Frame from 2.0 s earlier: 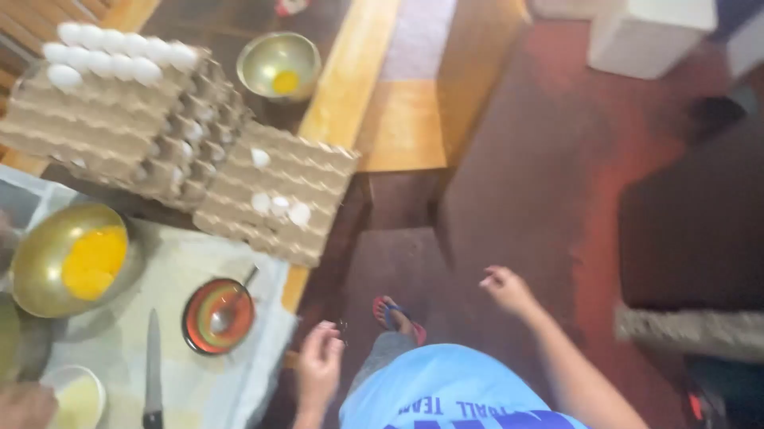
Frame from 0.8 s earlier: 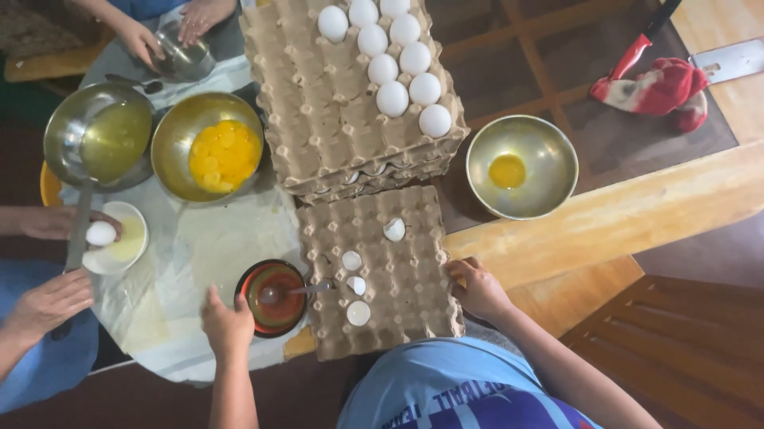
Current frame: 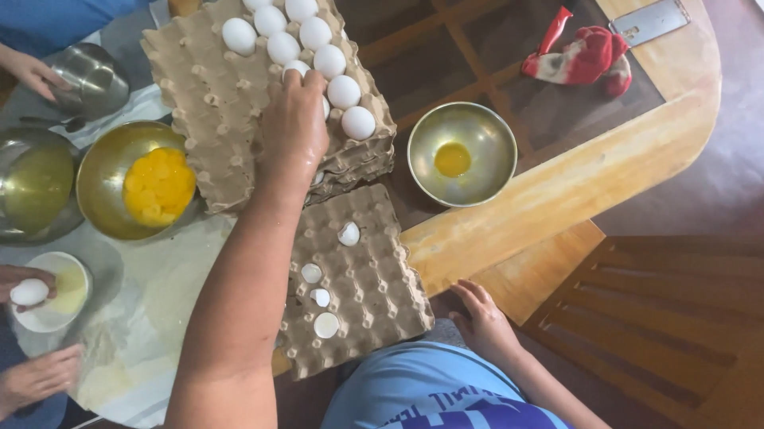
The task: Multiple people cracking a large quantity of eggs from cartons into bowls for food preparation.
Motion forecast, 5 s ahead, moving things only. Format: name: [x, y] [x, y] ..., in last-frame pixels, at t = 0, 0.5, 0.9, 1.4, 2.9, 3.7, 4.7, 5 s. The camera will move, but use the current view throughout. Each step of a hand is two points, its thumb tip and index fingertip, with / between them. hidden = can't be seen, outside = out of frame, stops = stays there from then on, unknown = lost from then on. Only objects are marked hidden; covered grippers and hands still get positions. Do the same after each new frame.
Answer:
white egg: [318, 107] [248, 196] [200, 351] [210, 364] [285, 318] [326, 243] stops
red and white cloth: [581, 62] [581, 62] [581, 62] [581, 62] [581, 62] [581, 62] [560, 171] [633, 146]
left hand: [305, 116]/[315, 93] [267, 198]/[245, 180] [190, 347]/[196, 333] [221, 370]/[210, 346] [307, 321]/[274, 299] [296, 315]/[269, 291] [585, 119]/[578, 114] [666, 177]/[667, 156]
right hand: [452, 314]/[453, 285] [383, 313]/[366, 280] [275, 308]/[273, 282] [288, 315]/[291, 299] [353, 304]/[342, 271] [505, 374]/[497, 376] [576, 177]/[575, 156] [670, 145]/[636, 136]

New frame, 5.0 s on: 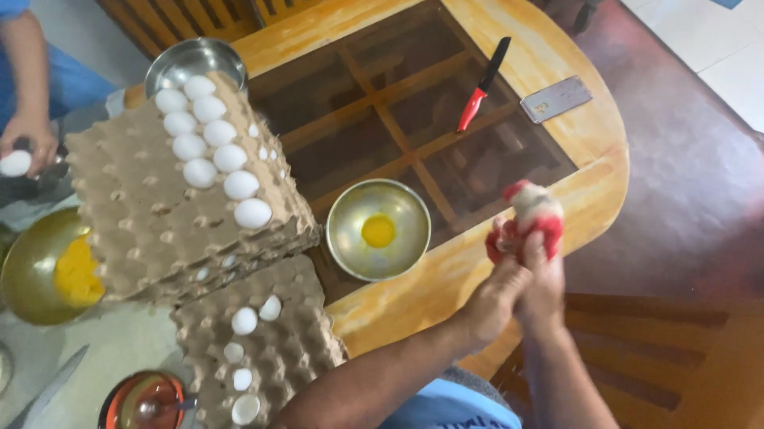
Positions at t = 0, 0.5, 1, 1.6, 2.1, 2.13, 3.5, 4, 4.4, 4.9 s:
red and white cloth: [528, 223] [512, 226] [507, 246] [554, 248] [588, 229] [587, 233] [492, 302] [501, 215] [488, 237] [511, 169]
left hand: [527, 264]/[538, 240] [540, 277]/[550, 223] [473, 258]/[472, 244] [548, 325]/[548, 278] [482, 291]/[483, 245] [471, 281]/[477, 238] [520, 251]/[511, 216] [509, 232]/[497, 220] [500, 286]/[502, 253] [279, 357]/[265, 333]
right hand: [531, 234]/[513, 220] [561, 252]/[533, 214] [513, 348]/[465, 319] [615, 311]/[532, 221] [549, 289]/[503, 232] [541, 297]/[496, 240] [609, 282]/[550, 243] [547, 262]/[529, 233] [527, 239]/[501, 241] [417, 242]/[426, 206]

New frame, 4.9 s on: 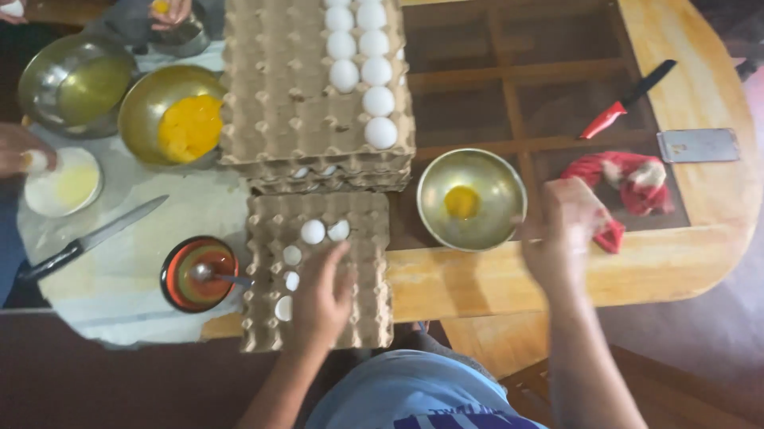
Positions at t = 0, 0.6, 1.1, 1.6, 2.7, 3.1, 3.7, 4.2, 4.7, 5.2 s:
white egg: [313, 231] [308, 222] [186, 292] [180, 288] [198, 275] [193, 272] [183, 261] stops
metal spoon: [222, 276] [222, 276] [222, 275] [216, 274] [193, 283] [191, 282] [173, 276] [190, 271] [305, 252] [239, 270]
left hand: [355, 270]/[352, 243] [314, 233]/[312, 212] [189, 293]/[190, 273] [182, 287]/[184, 271] [214, 280]/[201, 259] [187, 270]/[202, 259] [187, 268]/[185, 244] [182, 268]/[182, 242] [174, 254]/[179, 237] [188, 257]/[195, 240]
right hand: [517, 222]/[545, 190] [333, 333]/[323, 307] [253, 285]/[263, 271] [258, 301]/[266, 292] [249, 304]/[255, 301] [256, 304]/[260, 305] [243, 299]/[249, 292] [262, 302]/[264, 298] [336, 284]/[348, 280] [177, 261]/[177, 242]

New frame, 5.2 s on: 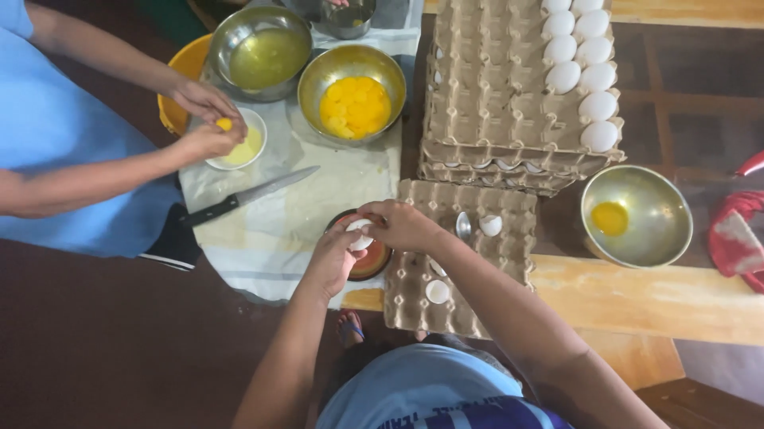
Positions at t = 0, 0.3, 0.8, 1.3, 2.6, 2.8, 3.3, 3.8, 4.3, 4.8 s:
left hand: [360, 231]/[361, 215] [354, 228]/[362, 210] [355, 226]/[367, 212] [351, 227]/[364, 214] [352, 233]/[364, 217] [352, 233]/[365, 218] [353, 234]/[366, 219] [355, 235]/[369, 221] [351, 235]/[364, 215] [344, 232]/[364, 213]
right hand: [362, 232]/[357, 215] [353, 234]/[349, 219] [354, 228]/[355, 214] [353, 231]/[355, 215] [350, 235]/[356, 219] [350, 238]/[357, 220] [353, 237]/[359, 222] [353, 237]/[361, 223] [362, 224]/[361, 212] [369, 213]/[358, 205]

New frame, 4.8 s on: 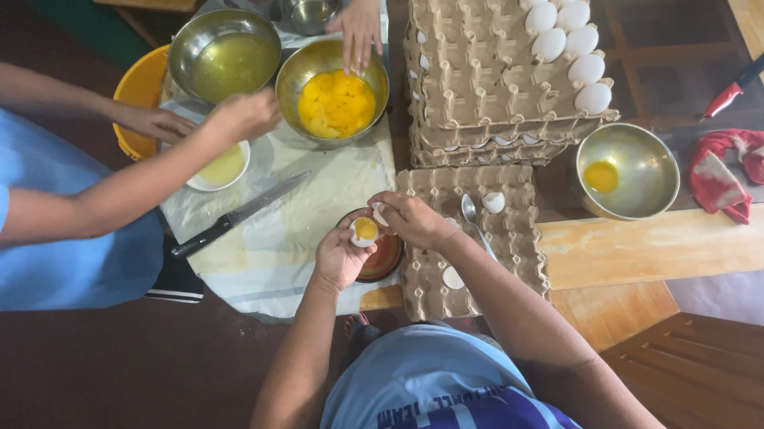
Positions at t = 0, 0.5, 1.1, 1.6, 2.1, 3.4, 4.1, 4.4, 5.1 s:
small eggshell cap: [380, 214] [397, 226] [393, 230] [400, 243] hidden hidden hidden hidden hidden
left hand: [353, 233]/[368, 210] [345, 227]/[362, 212] [343, 229]/[358, 214] [344, 229]/[356, 215] [350, 230]/[362, 215] [354, 234]/[360, 219] [346, 227]/[362, 222] stops
right hand: [380, 210]/[366, 203] [400, 224]/[389, 212] [396, 238]/[389, 217] [405, 256]/[398, 235] [392, 268]/[392, 223] [358, 257]/[369, 224] [378, 260]/[373, 223] [377, 254]/[373, 222] [381, 251]/[374, 219]

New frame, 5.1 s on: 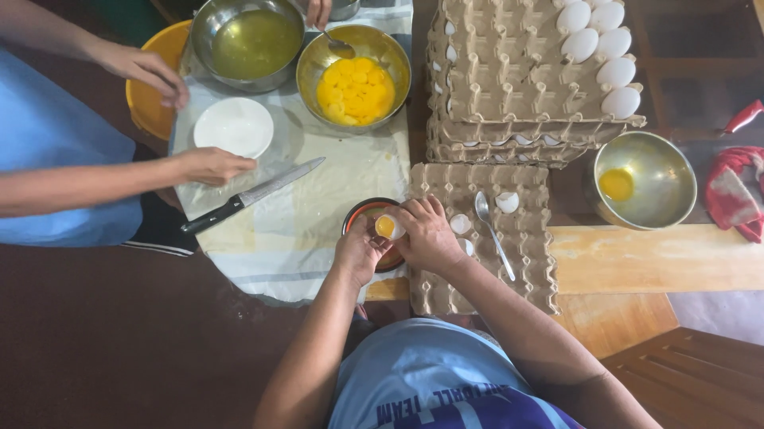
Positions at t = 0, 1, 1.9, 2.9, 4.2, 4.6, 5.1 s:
white egg: [388, 226] [390, 225] [389, 214] [433, 219] [464, 231] stops
left hand: [365, 216]/[376, 218] [374, 215]/[381, 216] [369, 209]/[378, 215] [364, 211]/[377, 215] [369, 198]/[387, 205] [376, 196]/[393, 202] [388, 189]/[403, 196]
right hand: [392, 243]/[388, 210] [403, 239]/[387, 210] [405, 211]/[381, 203] [443, 236]/[432, 206] [398, 201]/[386, 215] [393, 205]/[380, 215] [399, 212]/[388, 217]

